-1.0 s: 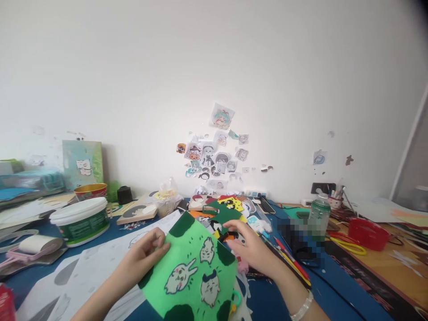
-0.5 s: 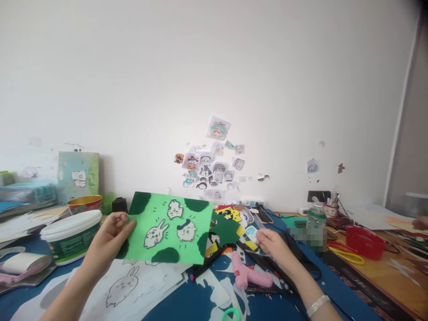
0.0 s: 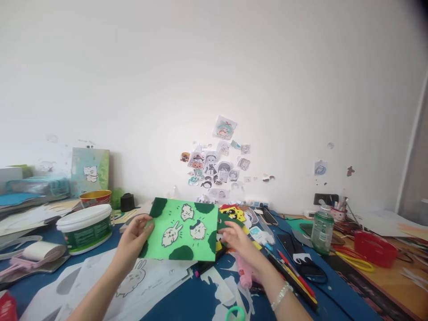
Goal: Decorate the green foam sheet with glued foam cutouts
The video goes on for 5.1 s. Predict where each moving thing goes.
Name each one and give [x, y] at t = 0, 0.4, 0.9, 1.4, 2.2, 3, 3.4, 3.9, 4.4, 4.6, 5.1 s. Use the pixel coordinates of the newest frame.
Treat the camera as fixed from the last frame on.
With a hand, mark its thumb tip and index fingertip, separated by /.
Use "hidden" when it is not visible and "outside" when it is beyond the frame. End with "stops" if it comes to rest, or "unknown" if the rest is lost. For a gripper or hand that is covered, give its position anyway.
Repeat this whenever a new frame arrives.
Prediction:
green foam sheet with cartoon cutouts: [187, 234] [194, 240] [198, 246] [197, 254] [197, 232] [199, 225] [201, 228] [170, 222] [171, 214] [168, 212] [168, 204]
green scissors: [235, 314] [235, 314] [235, 314] [235, 314] [235, 314] [235, 314] [235, 314] [235, 314] [235, 314] [235, 314] outside
right hand: [225, 233]/[222, 223] [217, 237]/[219, 221] [218, 234]/[223, 214] [209, 242]/[214, 228] [228, 221]/[227, 215] [223, 232]/[221, 229] [226, 231]/[222, 230] [226, 232]/[224, 233] [224, 238]/[220, 239] [223, 320]/[211, 292] outside

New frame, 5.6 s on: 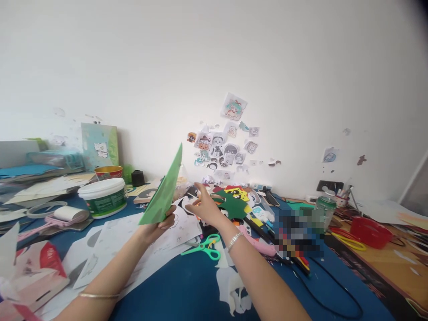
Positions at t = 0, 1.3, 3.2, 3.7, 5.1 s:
green foam sheet with cartoon cutouts: [165, 192] [200, 211] hidden [154, 226] [147, 223]
left hand: [171, 205]/[168, 210] [180, 207]/[183, 208] unknown
right hand: [186, 209]/[192, 186] [221, 198]/[217, 198] [249, 202]/[247, 203] [246, 203]/[245, 204] [223, 218]/[227, 231]

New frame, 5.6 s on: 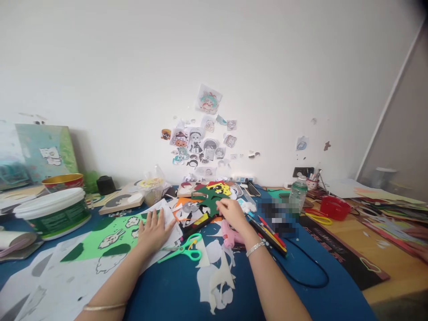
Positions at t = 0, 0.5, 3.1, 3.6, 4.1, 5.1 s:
dark green foam scrap: [211, 202] [210, 202] [216, 185] stops
left hand: [173, 221]/[160, 210] [185, 224]/[176, 209] [213, 226]/[205, 195] [196, 222]/[200, 206] [184, 206]/[179, 186] [196, 243]/[198, 231]
right hand: [218, 202]/[218, 213] [215, 208]/[221, 196] unknown

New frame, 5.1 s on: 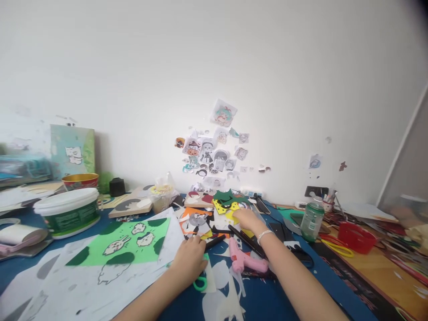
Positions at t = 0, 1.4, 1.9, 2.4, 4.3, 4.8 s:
black marker with pink end: [215, 242] [215, 242] [215, 242] [215, 242] [215, 242] [205, 246]
small yellow foam piece: [207, 235] [207, 235] [207, 235] [207, 235] hidden outside
yellow foam cutout with black marks: [226, 207] [237, 198] [221, 207] [225, 207] stops
left hand: [204, 259]/[206, 246] [206, 259]/[206, 246] [196, 237]/[199, 242] [195, 241]/[197, 236] unknown
right hand: [244, 221]/[235, 219] [240, 200]/[240, 197] [230, 216]/[224, 217] [211, 227]/[210, 226] [288, 255]/[287, 261] [228, 238]/[224, 237]

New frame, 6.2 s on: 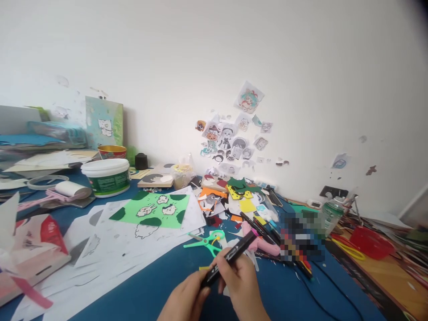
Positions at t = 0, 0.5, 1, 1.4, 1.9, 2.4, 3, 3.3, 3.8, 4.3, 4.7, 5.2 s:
black marker with pink end: [231, 257] [335, 242] [220, 285] [223, 292] [247, 303] [257, 272] [252, 280] stops
black marker cap: [209, 279] [207, 278] [205, 277] [123, 241] hidden hidden hidden hidden hidden hidden hidden hidden
small yellow foam piece: [204, 269] [204, 269] [204, 269] [204, 269] hidden hidden [213, 286] stops
right hand: [216, 254]/[211, 268] [311, 234]/[298, 241] [217, 288]/[209, 278] [222, 298]/[210, 280] [228, 288]/[219, 280] [227, 271]/[227, 274] [225, 280]/[233, 287] [225, 280]/[233, 288] [225, 281]/[233, 288] [226, 281]/[234, 288] [225, 282]/[232, 288] [224, 283]/[230, 288]

